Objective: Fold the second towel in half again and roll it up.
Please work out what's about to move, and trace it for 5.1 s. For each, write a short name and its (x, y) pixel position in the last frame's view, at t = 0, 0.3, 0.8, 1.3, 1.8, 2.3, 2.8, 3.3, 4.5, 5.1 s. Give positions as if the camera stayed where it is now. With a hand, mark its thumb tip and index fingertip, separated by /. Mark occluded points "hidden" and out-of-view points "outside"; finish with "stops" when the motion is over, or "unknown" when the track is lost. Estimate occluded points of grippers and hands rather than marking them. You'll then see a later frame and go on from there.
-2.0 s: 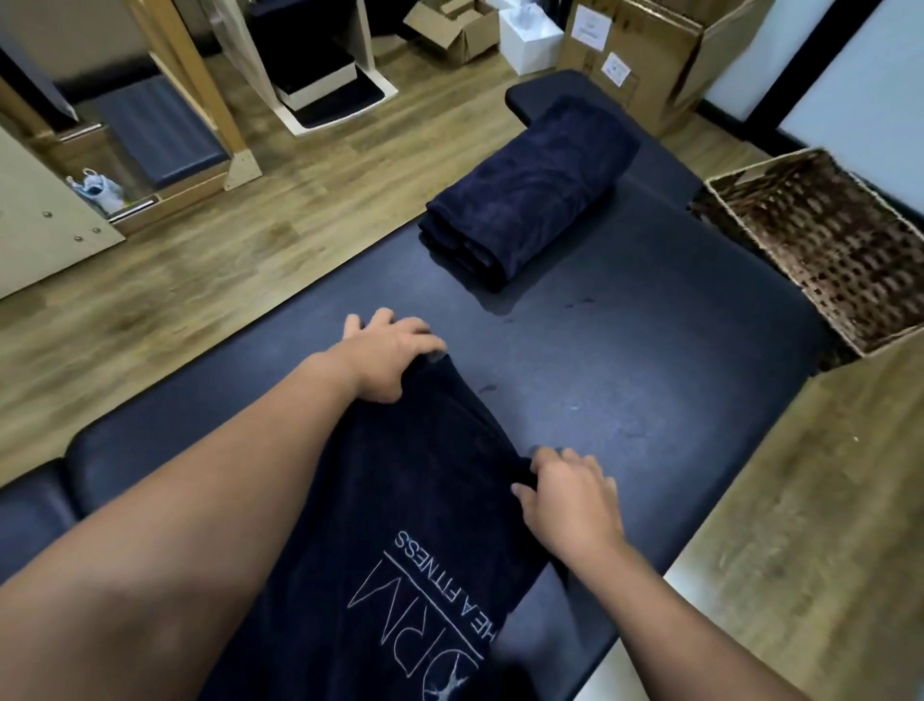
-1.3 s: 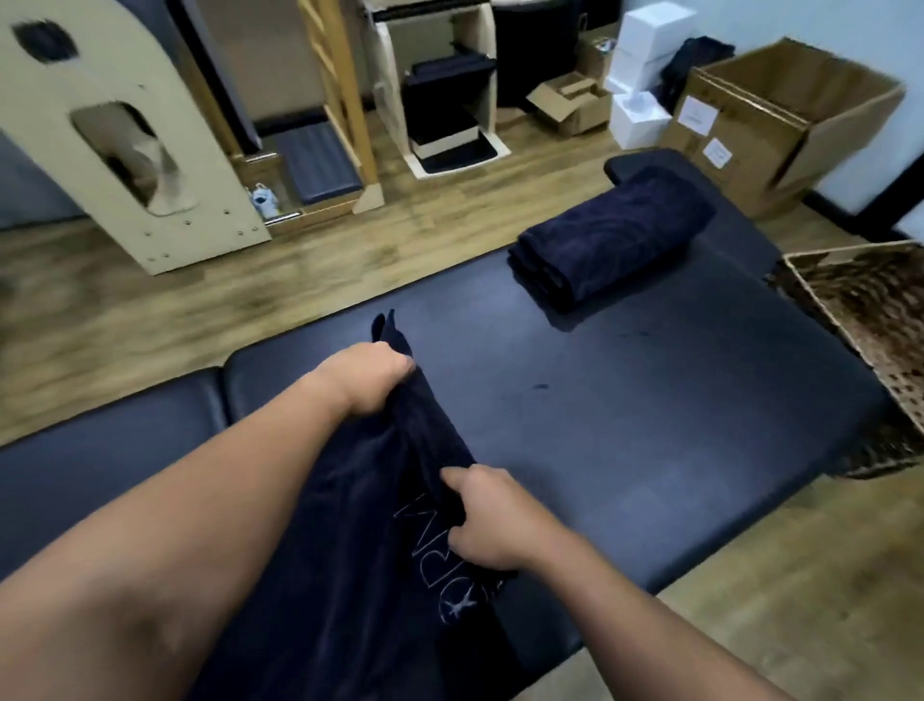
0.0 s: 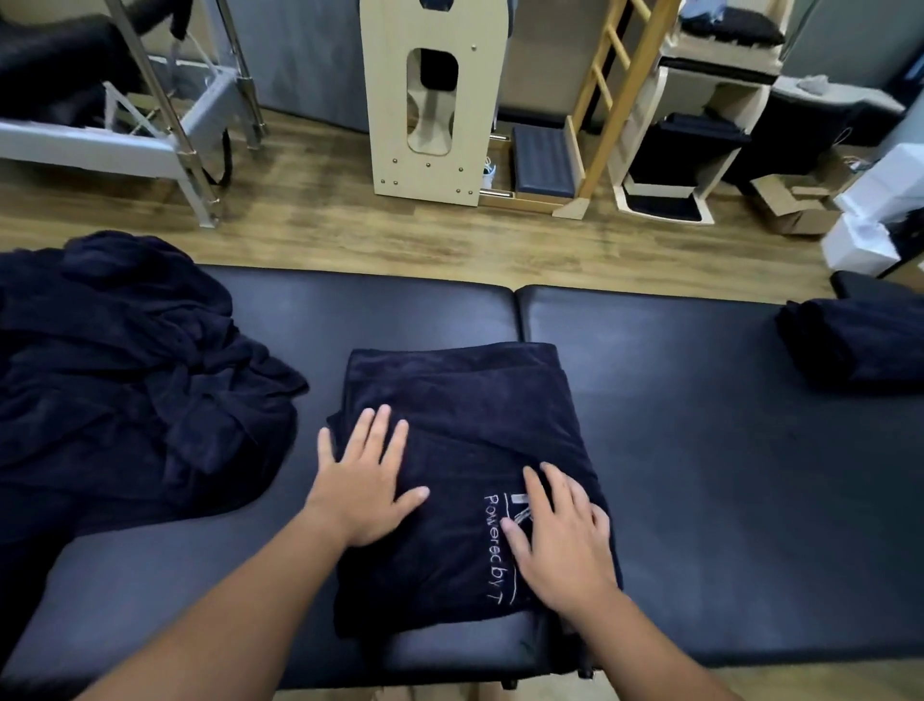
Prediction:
navy towel with white logo: (462, 477) (478, 469) (525, 460) (493, 461) (494, 489) (481, 497) (474, 497) (464, 505) (477, 393) (453, 397)
left hand: (425, 488)/(400, 423) (471, 444)/(484, 397) (552, 353)/(549, 353) (511, 424)/(502, 394) (463, 532)/(440, 478) (415, 656)/(421, 584) (360, 651)/(387, 601) (373, 541)/(402, 526) (414, 426)/(398, 373) (381, 398)/(365, 367)
right hand: (504, 520)/(524, 476) (513, 533)/(518, 503) (560, 549)/(563, 509) (515, 531)/(521, 461) (483, 579)/(475, 494) (580, 585)/(563, 579) (600, 669)/(573, 578) (602, 535)/(584, 509) (534, 344)/(546, 347) (496, 386)/(504, 356)

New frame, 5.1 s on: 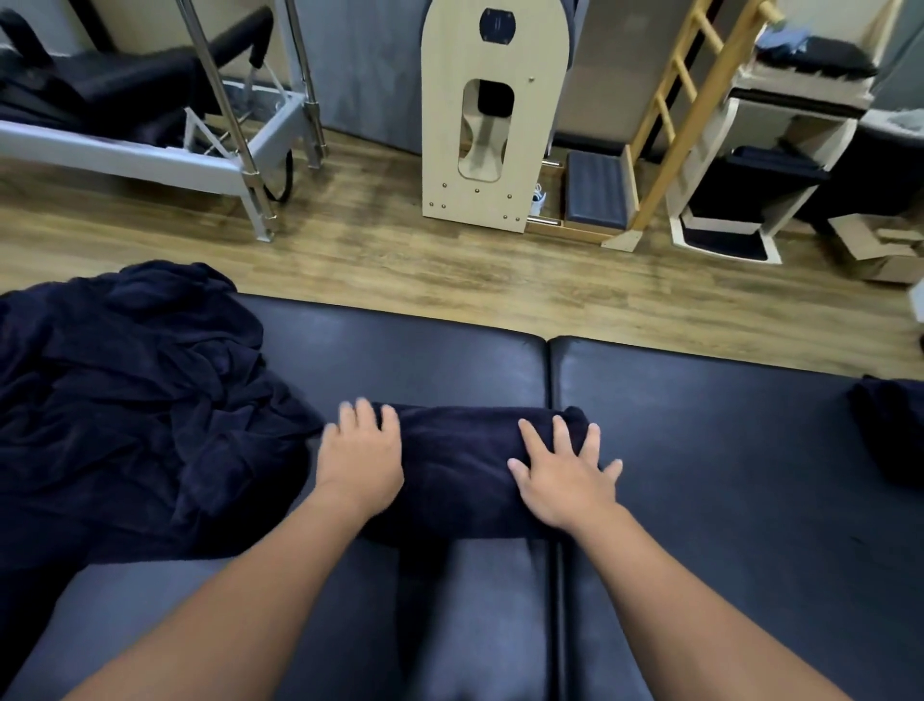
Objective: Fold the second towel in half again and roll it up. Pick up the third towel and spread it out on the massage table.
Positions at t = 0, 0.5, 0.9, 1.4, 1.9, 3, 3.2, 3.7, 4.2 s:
navy towel with white logo: (462, 471) (471, 465) (509, 484) (655, 559) (813, 585) (895, 513) (908, 510) (858, 493) (858, 493)
left hand: (391, 455)/(380, 419) (426, 471)/(401, 429) (465, 495)/(445, 441) (699, 598)/(658, 515) outside/(891, 596) outside outside outside outside
right hand: (513, 456)/(526, 420) (501, 477)/(536, 436) (557, 510)/(592, 472) (760, 629)/(802, 601) outside outside outside outside outside

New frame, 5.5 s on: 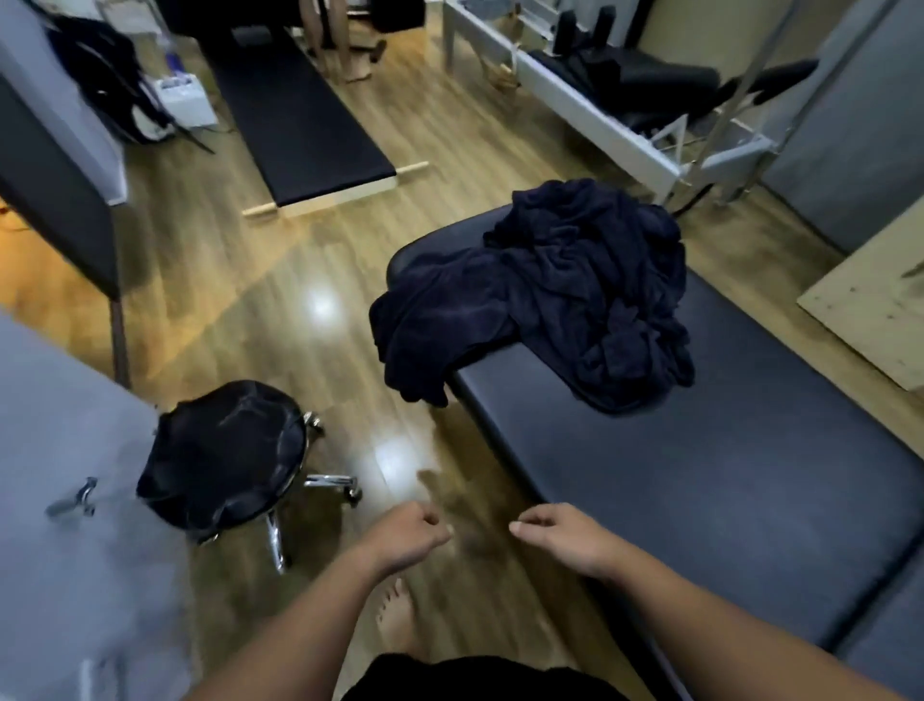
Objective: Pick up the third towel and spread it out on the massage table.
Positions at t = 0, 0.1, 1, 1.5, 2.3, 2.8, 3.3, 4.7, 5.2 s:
navy towel with white logo: (595, 296) (595, 296) (582, 301) (587, 316) (587, 333) (724, 470) (728, 531) (843, 618) (851, 612)
left hand: (451, 530)/(439, 546) (455, 482)/(443, 491) (566, 310)/(603, 294) (582, 371)/(580, 355) (700, 384)/(695, 379) outside (917, 675)/outside outside outside
right hand: (507, 521)/(514, 522) (509, 474)/(514, 483) (632, 371)/(651, 342) (712, 464)/(719, 463) (684, 535)/(691, 541) outside outside outside outside

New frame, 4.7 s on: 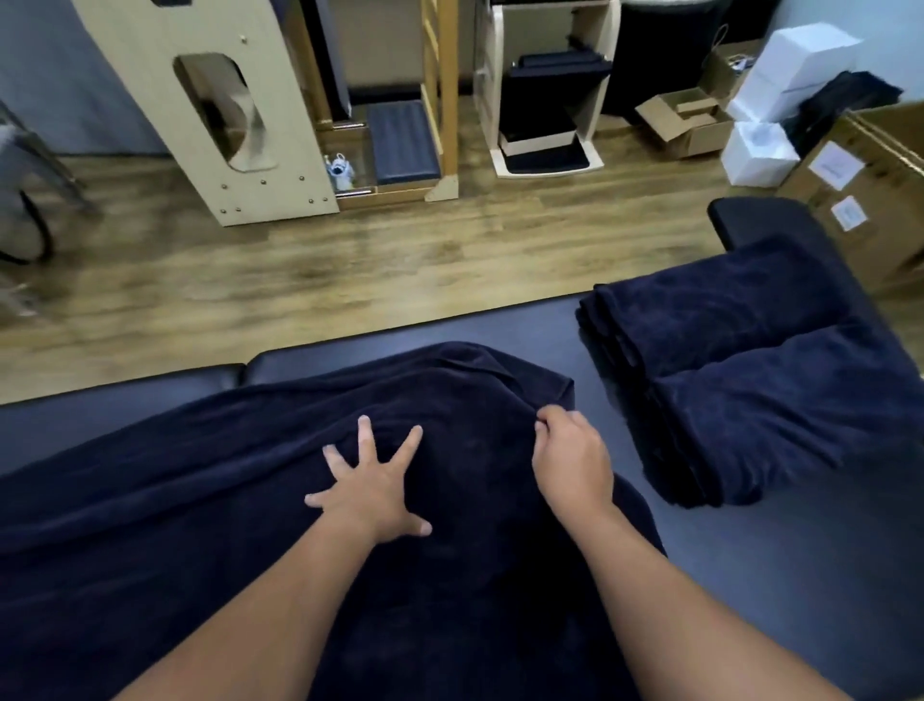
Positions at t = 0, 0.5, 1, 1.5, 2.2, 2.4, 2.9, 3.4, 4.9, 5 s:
navy towel with white logo: (274, 556) (276, 527) (287, 510) (282, 507) (214, 596) (168, 634) outside outside (301, 505) (293, 499)
left hand: (433, 528)/(418, 424) (431, 516)/(417, 412) (281, 392)/(279, 385) (355, 435)/(339, 380) outside/(194, 698) outside outside outside (418, 498)/(416, 396) (418, 498)/(416, 395)
right hand: (542, 423)/(543, 420) (537, 298)/(540, 295) (457, 388)/(463, 346) (461, 346)/(494, 294) (404, 681)/(395, 605) outside outside outside (476, 419)/(491, 362) (467, 380)/(487, 337)

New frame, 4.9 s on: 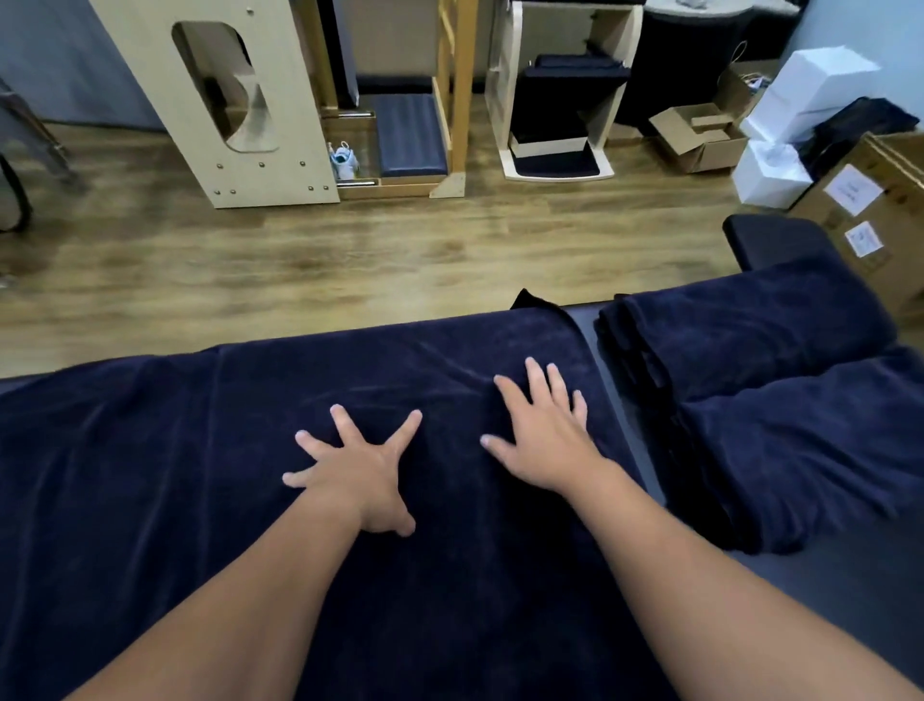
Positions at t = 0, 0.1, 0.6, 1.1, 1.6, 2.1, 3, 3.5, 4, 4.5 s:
navy towel with white logo: (274, 528) (266, 520) (236, 504) (126, 537) (35, 563) (3, 547) outside outside outside outside
left hand: (411, 524)/(415, 406) (411, 525)/(415, 405) (407, 520)/(415, 402) (297, 513)/(299, 453) outside outside outside outside outside outside
right hand: (481, 437)/(501, 373) (473, 392)/(497, 345) (465, 333)/(500, 308) (350, 519)/(356, 453) outside/(13, 504) outside/(28, 481) outside outside outside outside

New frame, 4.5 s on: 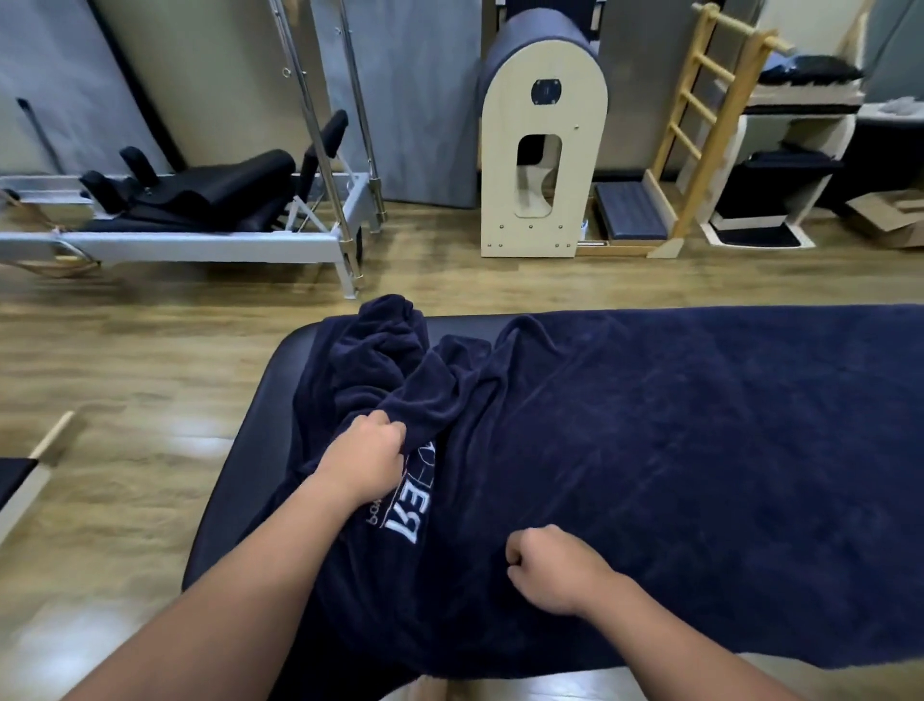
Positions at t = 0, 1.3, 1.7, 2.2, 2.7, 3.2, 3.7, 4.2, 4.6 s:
navy towel with white logo: (642, 477) (630, 415) (652, 416) (667, 416) (691, 422) (728, 426) (830, 442) (881, 432) outside
left hand: (394, 452)/(391, 449) (436, 388)/(480, 380) (495, 360)/(501, 354) (517, 370)/(525, 371) (561, 424)/(581, 405) (604, 375)/(608, 382) (761, 316)/(744, 298) (841, 304)/(827, 286) (904, 304)/(897, 285)
right hand: (518, 568)/(522, 574) (525, 528)/(502, 509) (591, 529)/(593, 542) (595, 588)/(601, 571) (680, 611)/(701, 600) (756, 616)/(779, 633) outside outside outside

